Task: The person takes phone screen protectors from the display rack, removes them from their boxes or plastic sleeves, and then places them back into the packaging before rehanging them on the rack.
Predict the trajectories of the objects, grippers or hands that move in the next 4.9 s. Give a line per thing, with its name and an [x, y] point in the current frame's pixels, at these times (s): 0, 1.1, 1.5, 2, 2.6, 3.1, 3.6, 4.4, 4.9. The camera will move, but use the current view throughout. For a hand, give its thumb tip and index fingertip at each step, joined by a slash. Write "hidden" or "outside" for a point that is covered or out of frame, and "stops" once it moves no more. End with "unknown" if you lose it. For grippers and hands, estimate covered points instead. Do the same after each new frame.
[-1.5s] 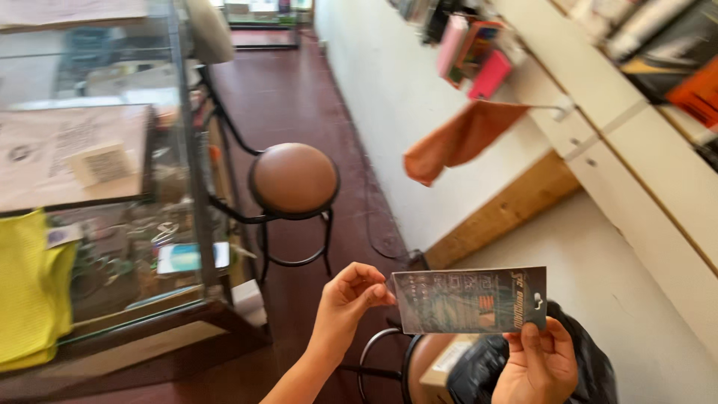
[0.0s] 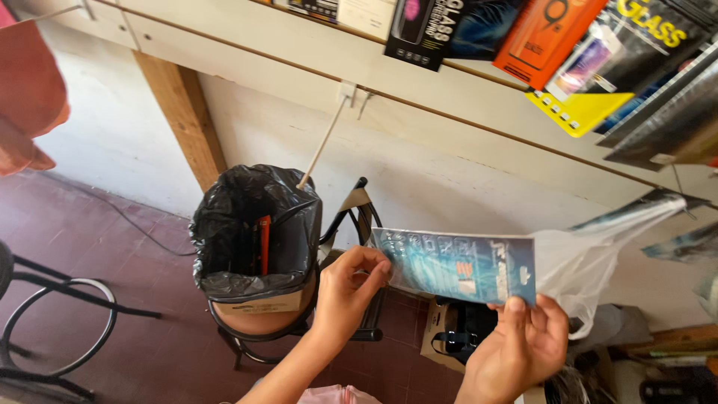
blue screen protector package: [453, 266] [456, 276] [431, 298] [428, 308] [435, 322] [422, 329] [402, 319] [413, 341] [415, 353]
left hand: [385, 264]/[386, 270] [390, 287]/[407, 267] [404, 276]/[394, 284] [400, 287]/[398, 295] [428, 378]/[429, 275] [427, 385]/[435, 285] [420, 365]/[427, 283] [420, 385]/[435, 300] [409, 388]/[440, 315]
right hand: [516, 303]/[537, 298] [495, 295]/[500, 285] [428, 344]/[453, 303] [403, 337]/[429, 307] [418, 368]/[433, 312] [453, 328]/[437, 330] [449, 320]/[452, 332] [497, 329]/[471, 330] [443, 347]/[440, 323]

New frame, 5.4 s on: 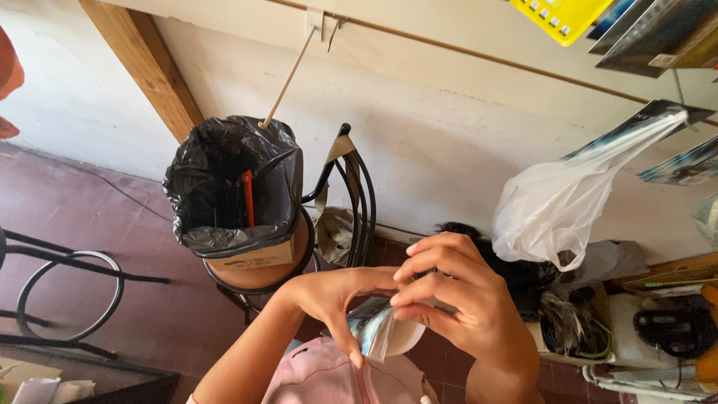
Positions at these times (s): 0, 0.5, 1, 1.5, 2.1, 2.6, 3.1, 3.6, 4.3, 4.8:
blue screen protector package: [381, 325] [379, 330] [385, 295] [382, 302] [376, 306] [374, 295] [371, 296] [362, 289] stops
clear screen protector film: hidden hidden hidden hidden hidden [398, 272] [406, 218] [399, 200] [394, 213] [397, 225]
left hand: [359, 364]/[414, 310] [350, 364]/[413, 313] [353, 326]/[414, 274] [369, 331]/[421, 273] [372, 337]/[426, 285] [360, 302]/[419, 272] [343, 276]/[423, 272] [330, 265]/[411, 258] stops
right hand: [394, 311]/[397, 301] [398, 320]/[403, 307] [411, 334]/[417, 323] [389, 337]/[398, 306] [440, 334]/[414, 327] [424, 287]/[411, 279] [421, 192]/[431, 179] [417, 156]/[427, 141] [406, 183]/[417, 174] [420, 186]/[433, 193]

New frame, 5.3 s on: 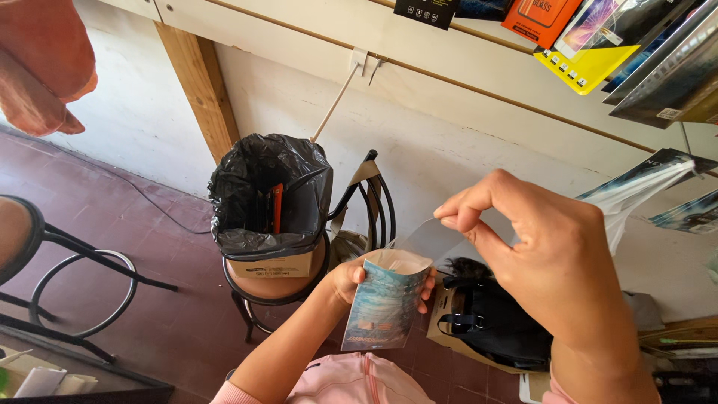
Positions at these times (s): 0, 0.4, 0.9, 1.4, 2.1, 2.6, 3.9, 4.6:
blue screen protector package: [386, 301] [386, 300] [387, 300] [389, 301] [398, 278] stops
clear screen protector film: [431, 239] [428, 241] [418, 248] hidden hidden hidden hidden hidden
left hand: [361, 275]/[434, 276] [363, 275]/[434, 276] [371, 255]/[430, 259] [377, 237]/[423, 244] [377, 235]/[413, 242] [378, 225]/[414, 238] [369, 225]/[425, 232] [376, 231]/[424, 233]
right hand: [458, 215]/[472, 229] [456, 221]/[465, 233] [439, 232]/[451, 237] [438, 247]/[443, 232] [433, 238]/[437, 223] [438, 250]/[422, 230] [424, 267]/[408, 234] [413, 266]/[401, 237]

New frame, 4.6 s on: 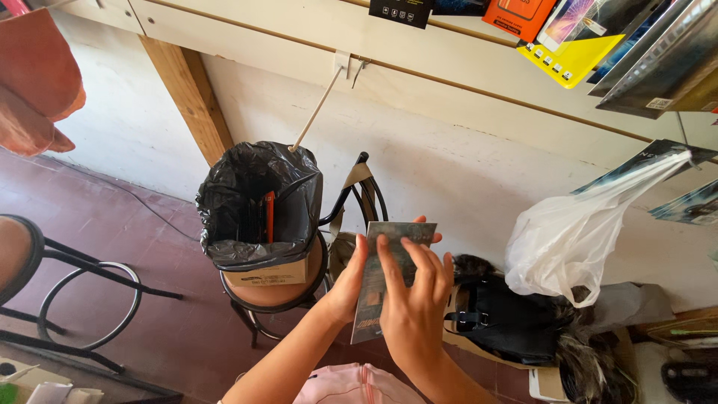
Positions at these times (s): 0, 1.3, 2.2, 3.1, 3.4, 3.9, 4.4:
blue screen protector package: [387, 281] [373, 223] [297, 219] [280, 199] [281, 199] [282, 198] [277, 208]
left hand: [359, 236]/[410, 235] [311, 229]/[274, 202] [275, 194]/[281, 187] [239, 172]/[248, 160] [239, 175]/[248, 165] [240, 179]/[249, 169] [242, 177]/[257, 170]
right hand: [397, 271]/[382, 242] [412, 255]/[420, 242] [339, 229]/[345, 223] [309, 177]/[317, 162] [307, 175]/[313, 162] [310, 175]/[316, 165] [307, 185]/[319, 168]

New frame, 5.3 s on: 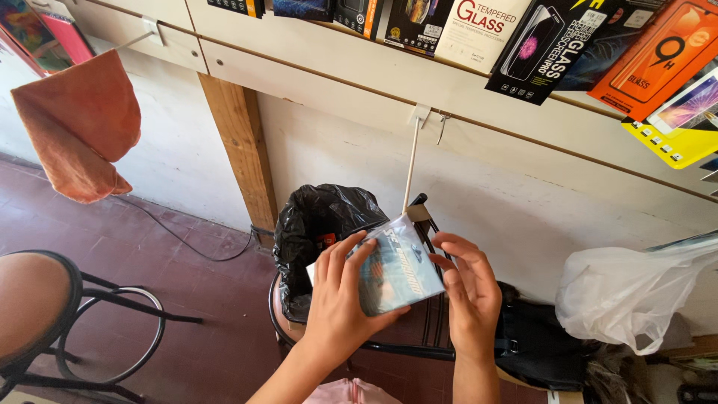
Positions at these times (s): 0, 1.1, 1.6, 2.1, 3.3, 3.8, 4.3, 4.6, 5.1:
blue screen protector package: [381, 269] [380, 277] [394, 272] [390, 292] [389, 233] [394, 225] stops
left hand: [408, 307]/[373, 242] [412, 302]/[384, 250] [422, 311]/[385, 245] [359, 268]/[418, 280] [317, 261]/[331, 250] [302, 267]/[318, 257] [405, 268]/[419, 261] [463, 259]/[472, 257] [480, 262]/[491, 262]
right hand: [451, 272]/[444, 248] [428, 273]/[439, 247] [459, 265]/[450, 244] [426, 257]/[428, 245] [421, 220]/[424, 223] [462, 247]/[466, 246] [555, 237]/[561, 236] [622, 199]/[623, 191] [650, 157]/[643, 147]

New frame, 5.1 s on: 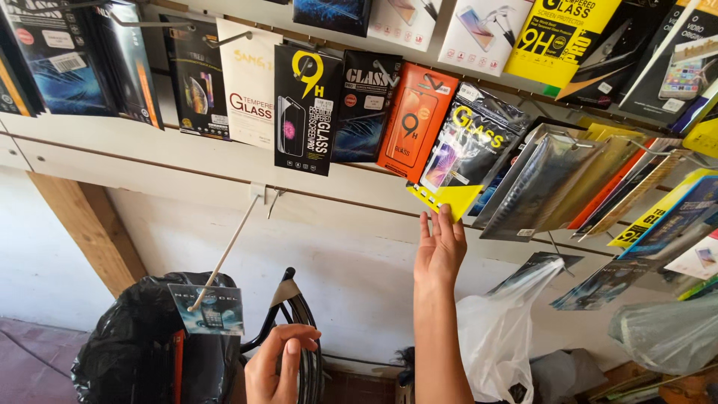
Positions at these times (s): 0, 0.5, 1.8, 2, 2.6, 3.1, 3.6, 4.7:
black and yellow GLASS package: [469, 151] [482, 172] [400, 342] [397, 353] [352, 354] [366, 368] [360, 366] [358, 403]
left hand: [292, 337]/[317, 334] [280, 347]/[303, 350] [343, 313]/[351, 319] [353, 337]/[352, 344] [365, 361]/[365, 367] [375, 375]/[376, 378] [352, 394]/outside outside
right hand: [447, 209]/[449, 200] [472, 237]/[483, 232] [453, 355]/[446, 344] [447, 353]/[439, 342] [387, 367]/[385, 358] [385, 374]/[377, 377] [374, 384]/[375, 392] outside

